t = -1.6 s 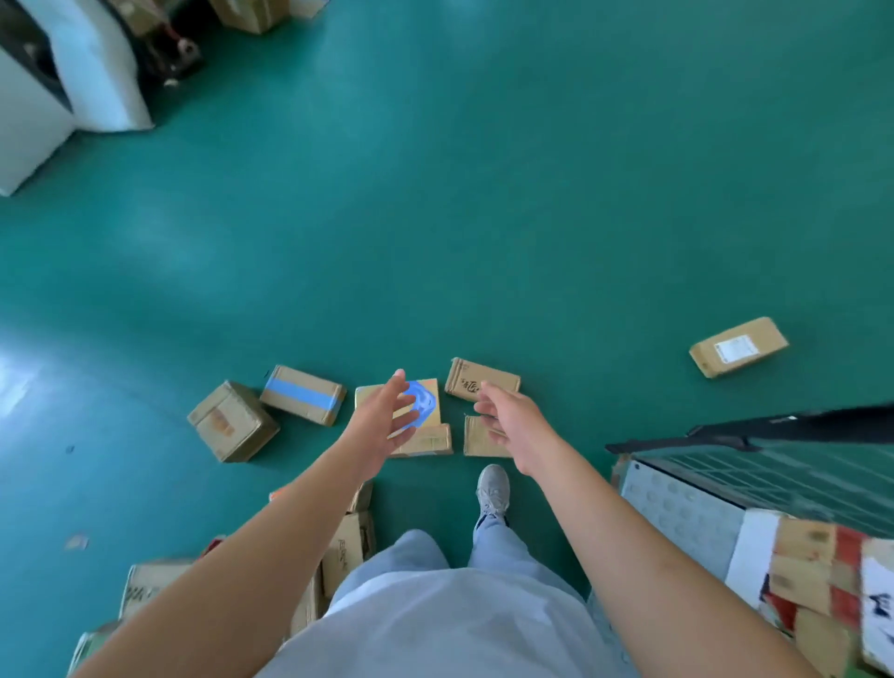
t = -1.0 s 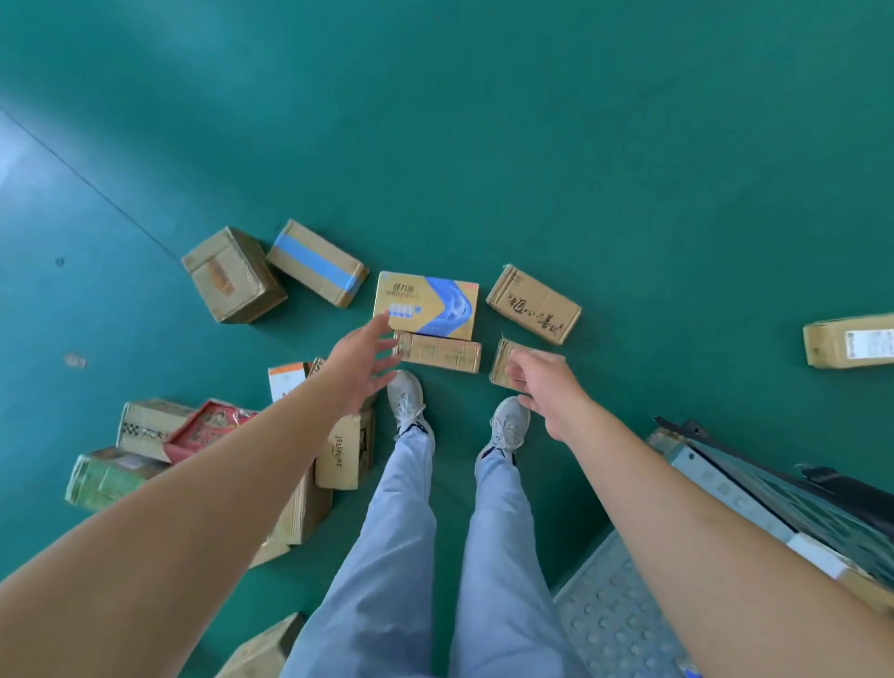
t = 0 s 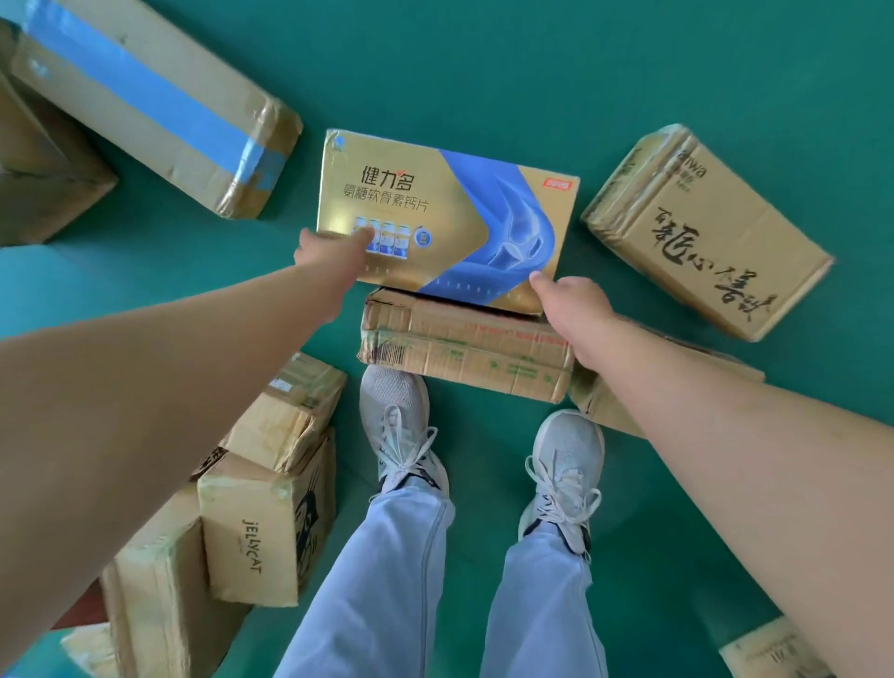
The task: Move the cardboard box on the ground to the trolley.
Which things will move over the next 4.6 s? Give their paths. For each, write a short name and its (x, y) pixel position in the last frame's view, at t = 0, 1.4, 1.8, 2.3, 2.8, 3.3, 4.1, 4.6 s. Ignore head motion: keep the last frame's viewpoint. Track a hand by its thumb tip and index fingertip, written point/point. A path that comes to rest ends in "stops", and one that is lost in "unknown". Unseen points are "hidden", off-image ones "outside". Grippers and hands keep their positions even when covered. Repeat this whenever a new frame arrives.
gold and blue box: (447, 221) hidden hidden hidden outside outside outside outside

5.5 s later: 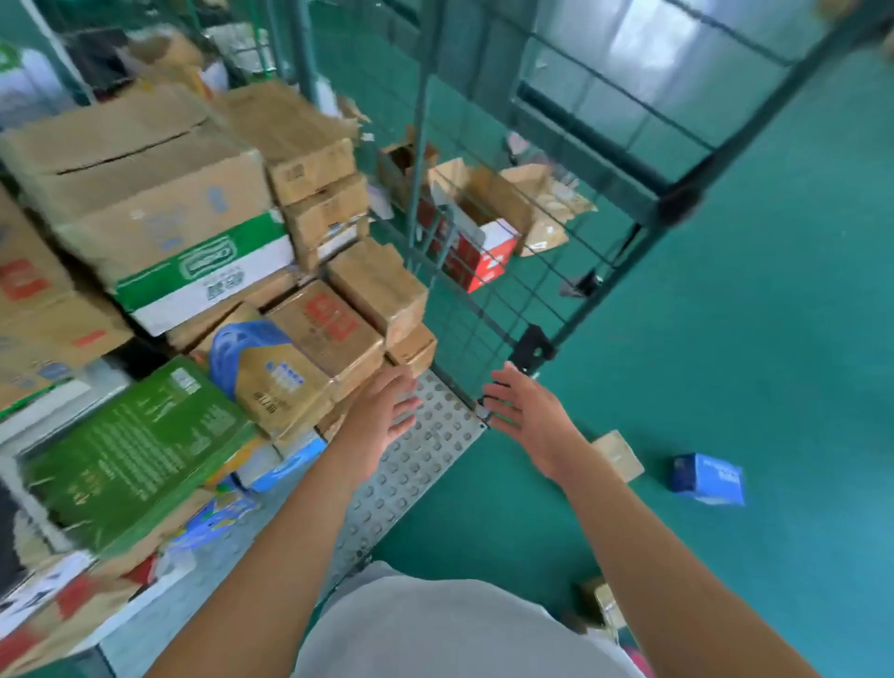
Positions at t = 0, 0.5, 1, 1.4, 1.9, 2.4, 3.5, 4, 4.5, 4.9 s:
red cardboard box: (640, 663) (640, 663) (640, 663) (640, 663) (640, 663) (640, 663) outside outside (743, 634) (785, 524)
left hand: (411, 380)/(415, 374) (669, 486)/(666, 481) (783, 493)/(772, 494) (779, 416)/(772, 422) (738, 410)/(727, 415) (662, 443)/(658, 446) (664, 667)/(643, 645) (662, 666)/(647, 654) (767, 591)/(749, 578) (817, 471)/(794, 470)
right hand: (501, 367)/(488, 379) (822, 551)/(777, 544) outside/(877, 604) (876, 522)/(852, 517) (788, 488)/(777, 486) (690, 490)/(683, 489) outside outside (796, 671)/outside outside/(878, 581)

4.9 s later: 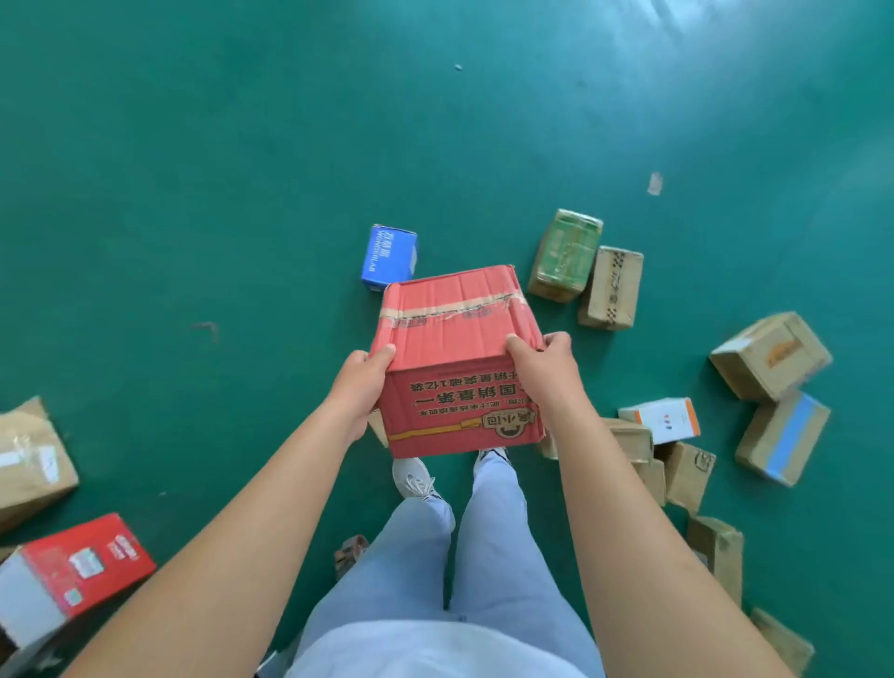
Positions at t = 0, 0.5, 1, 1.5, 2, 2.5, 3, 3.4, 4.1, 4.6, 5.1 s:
red cardboard box: (457, 359) (340, 483) outside outside outside hidden hidden hidden hidden hidden hidden
left hand: (390, 348)/(390, 365) (251, 521)/(275, 528) outside outside outside outside unknown
right hand: (513, 336)/(530, 346) (383, 403)/(401, 422) (368, 630)/(409, 608) outside outside outside unknown

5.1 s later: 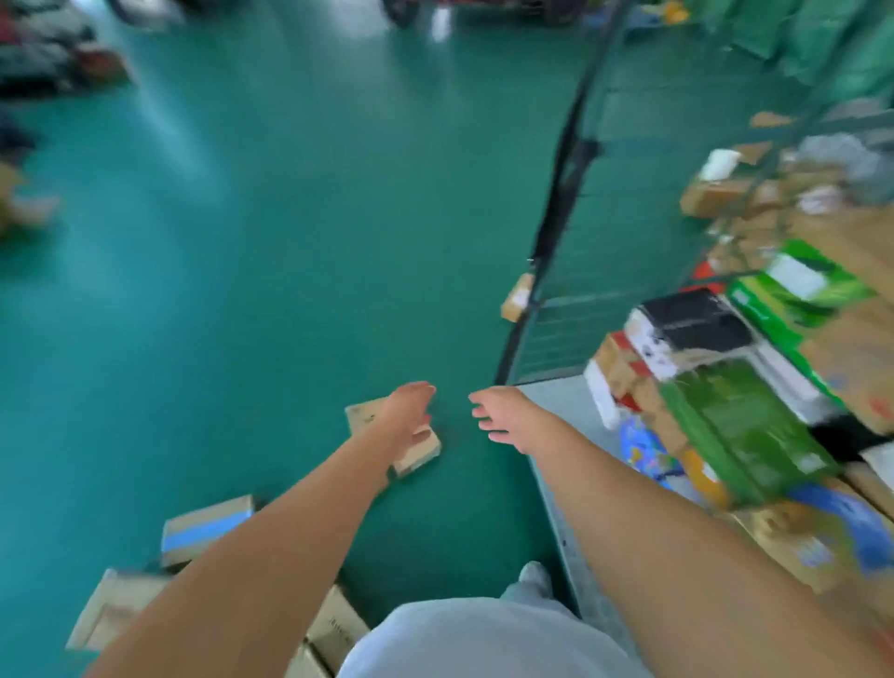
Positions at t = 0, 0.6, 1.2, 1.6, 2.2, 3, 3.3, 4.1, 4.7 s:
plain brown cardboard box: hidden hidden outside outside outside outside outside outside (229, 554)
left hand: (434, 400)/(436, 391) (238, 496)/(241, 490) outside outside outside outside outside outside (123, 599)/(122, 619)
right hand: (474, 404)/(472, 407) (275, 459)/(280, 466) outside/(245, 670) outside outside/(281, 672) outside/(268, 667) outside/(189, 649) (125, 572)/(169, 556) (312, 483)/(344, 481)

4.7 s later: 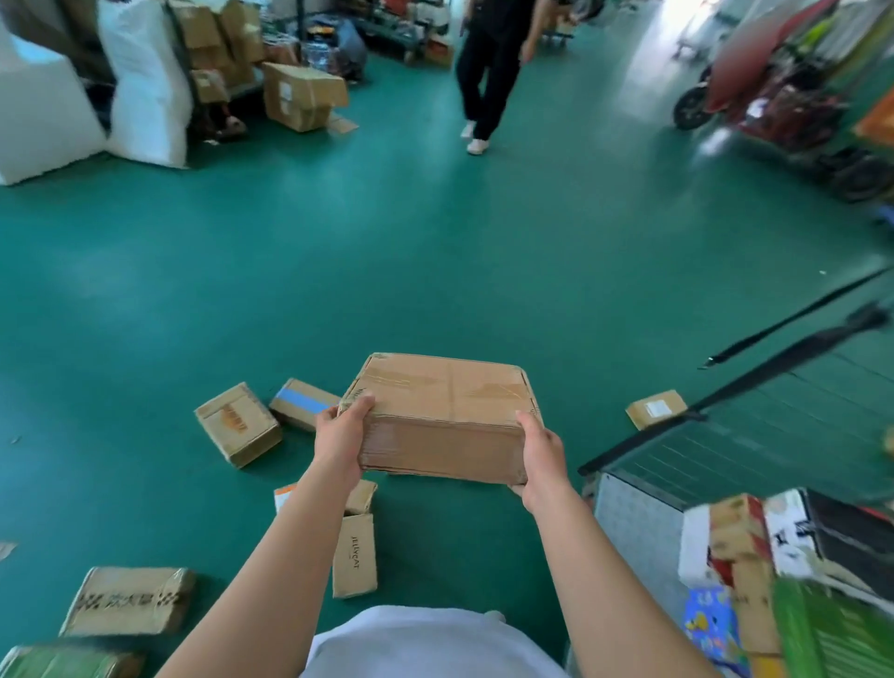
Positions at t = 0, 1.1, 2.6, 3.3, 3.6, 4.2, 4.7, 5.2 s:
plain brown cardboard box: (441, 417) (824, 545) outside outside outside stops
left hand: (372, 395)/(350, 408) (804, 476)/(757, 466) outside/(888, 578) outside/(873, 579) (890, 555)/(865, 546) (653, 371)/(643, 376) (528, 322)/(525, 330) (489, 349)/(485, 358)
right hand: (519, 412)/(526, 429) outside outside outside (889, 629)/(887, 626) (688, 413)/(681, 418) (576, 350)/(570, 360) (540, 370)/(536, 372)

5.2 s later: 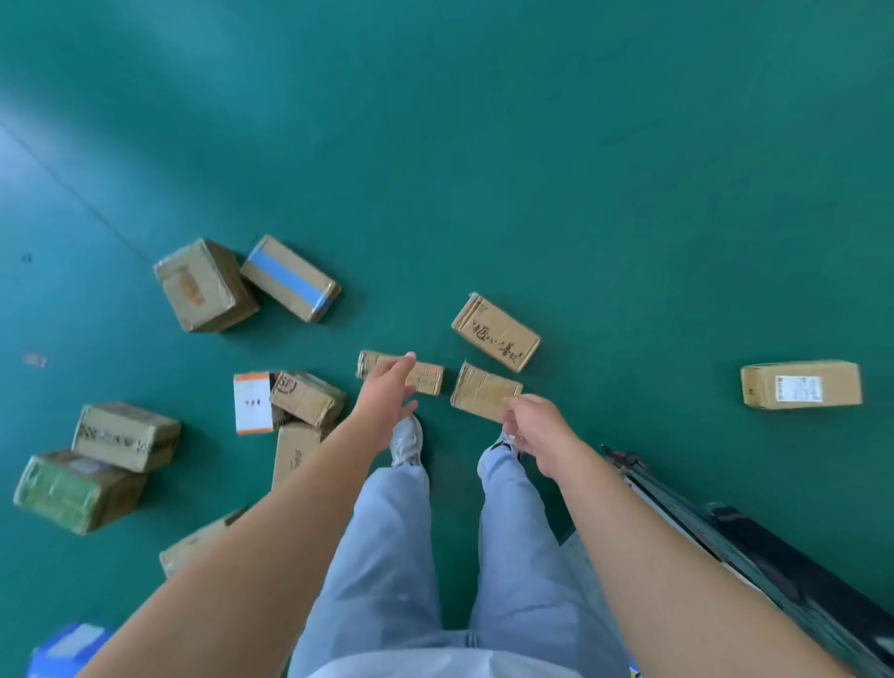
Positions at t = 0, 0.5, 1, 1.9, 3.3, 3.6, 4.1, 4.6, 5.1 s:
flat brown box with red lettering: (405, 373) (405, 373) (400, 372) (415, 353) outside outside outside outside outside
left hand: (415, 356)/(413, 363) (378, 372)/(378, 376) (370, 357)/(358, 359) (352, 327)/(338, 337) outside outside outside outside outside
right hand: (508, 411)/(499, 412) (450, 394)/(449, 399) (425, 371)/(438, 376) (477, 392)/(473, 405) outside outside outside outside outside

